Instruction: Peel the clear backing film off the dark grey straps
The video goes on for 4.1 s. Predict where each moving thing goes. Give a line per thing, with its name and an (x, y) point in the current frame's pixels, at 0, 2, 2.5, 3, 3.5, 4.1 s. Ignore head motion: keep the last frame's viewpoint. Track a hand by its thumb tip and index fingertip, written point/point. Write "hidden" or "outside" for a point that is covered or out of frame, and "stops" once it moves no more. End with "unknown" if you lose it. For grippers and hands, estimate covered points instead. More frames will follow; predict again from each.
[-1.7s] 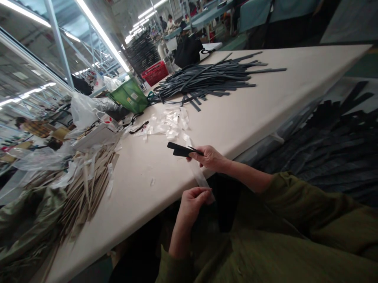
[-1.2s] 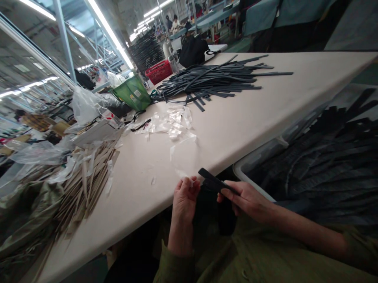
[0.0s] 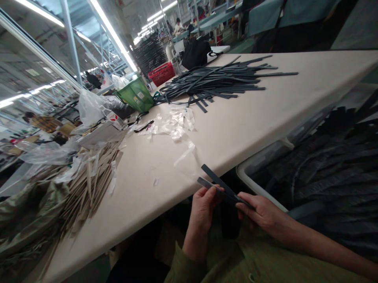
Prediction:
dark grey strap: (219, 193) (232, 199) (220, 189) (224, 191) (230, 205) (228, 214)
dark grey strap: (223, 185) hidden hidden (249, 199) (248, 279) (292, 234)
clear plastic film strip: (187, 160) (200, 176) (199, 172) (198, 169) (194, 168) (224, 209)
left hand: (216, 187)/(218, 188) (259, 214)/(263, 216) (249, 208)/(253, 215) (247, 210)/(250, 215) (232, 203)/(237, 204) (186, 150)/(192, 150)

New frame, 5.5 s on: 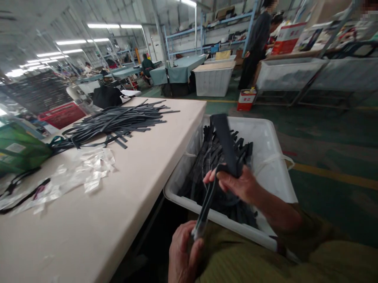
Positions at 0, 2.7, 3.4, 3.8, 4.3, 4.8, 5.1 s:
dark grey strap: (226, 143) (190, 160) (136, 244) (146, 208) (145, 208) (144, 206) (144, 205)
right hand: (218, 170)/(211, 177) (193, 183)/(188, 183) (141, 245)/(153, 254) (147, 211)/(153, 216) (148, 209)/(152, 219) (147, 208)/(151, 217) (147, 206)/(151, 217)

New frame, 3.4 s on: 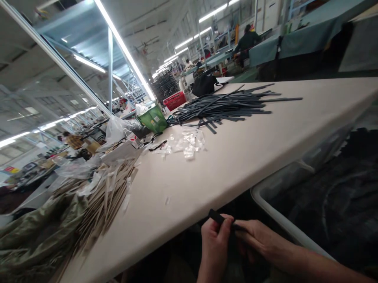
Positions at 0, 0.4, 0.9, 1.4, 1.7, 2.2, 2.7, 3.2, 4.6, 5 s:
dark grey strap: (223, 221) (230, 197) (228, 196) (229, 194) (229, 193) (229, 194) (240, 182) (199, 183) (254, 202) (218, 198)
clear plastic film strip: hidden hidden hidden hidden (182, 145) (185, 143) (188, 139) (201, 165) (210, 182) (215, 188)
left hand: (226, 217)/(231, 220) (177, 195)/(168, 189) (158, 183)/(156, 183) (186, 162)/(184, 157) (183, 148)/(182, 151) unknown
right hand: (231, 226)/(236, 242) (232, 200)/(234, 208) (233, 200)/(233, 210) (234, 198)/(233, 208) (235, 197)/(233, 207) (235, 197)/(233, 207) (245, 184)/(234, 191) (206, 183)/(202, 186) (258, 208)/(252, 217) (223, 201)/(229, 211)

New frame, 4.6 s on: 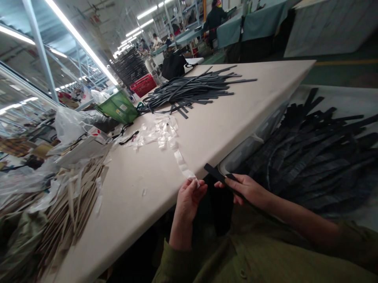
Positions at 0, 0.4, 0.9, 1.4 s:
dark grey strap: (219, 175) (189, 179) (206, 171) (217, 191)
clear plastic film strip: (182, 165) (186, 170) (183, 174) (181, 172)
left hand: (198, 180)/(196, 180) (211, 194)/(209, 191) (198, 185)/(199, 188) (198, 179)/(198, 182)
right hand: (221, 179)/(218, 188) (193, 180)/(200, 187) (214, 177)/(216, 186) (228, 197)/(230, 202)

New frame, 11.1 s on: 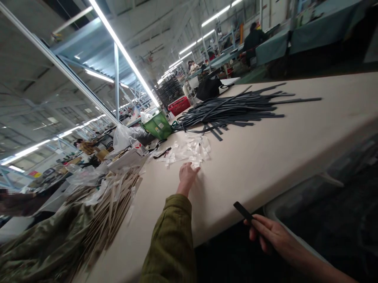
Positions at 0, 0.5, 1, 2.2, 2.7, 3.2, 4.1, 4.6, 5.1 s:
dark grey strap: (246, 214) (246, 214) (200, 220) (241, 241) (265, 263) (267, 256) (275, 263) (268, 256) outside
clear plastic film strip: (194, 160) (194, 181) (204, 188) (211, 197) (214, 196) (226, 202) (227, 212) (228, 216) (222, 210)
left hand: (198, 168)/(195, 164) (183, 163)/(183, 166) (187, 182)/(189, 180) (222, 220)/(224, 222) (243, 241)/(248, 241) (276, 265)/(286, 267) outside outside (251, 237)/(257, 236)
right hand: (248, 218)/(245, 227) (251, 219)/(243, 225) (207, 221)/(201, 221) (246, 246)/(252, 262) outside/(270, 251) outside/(290, 267) unknown

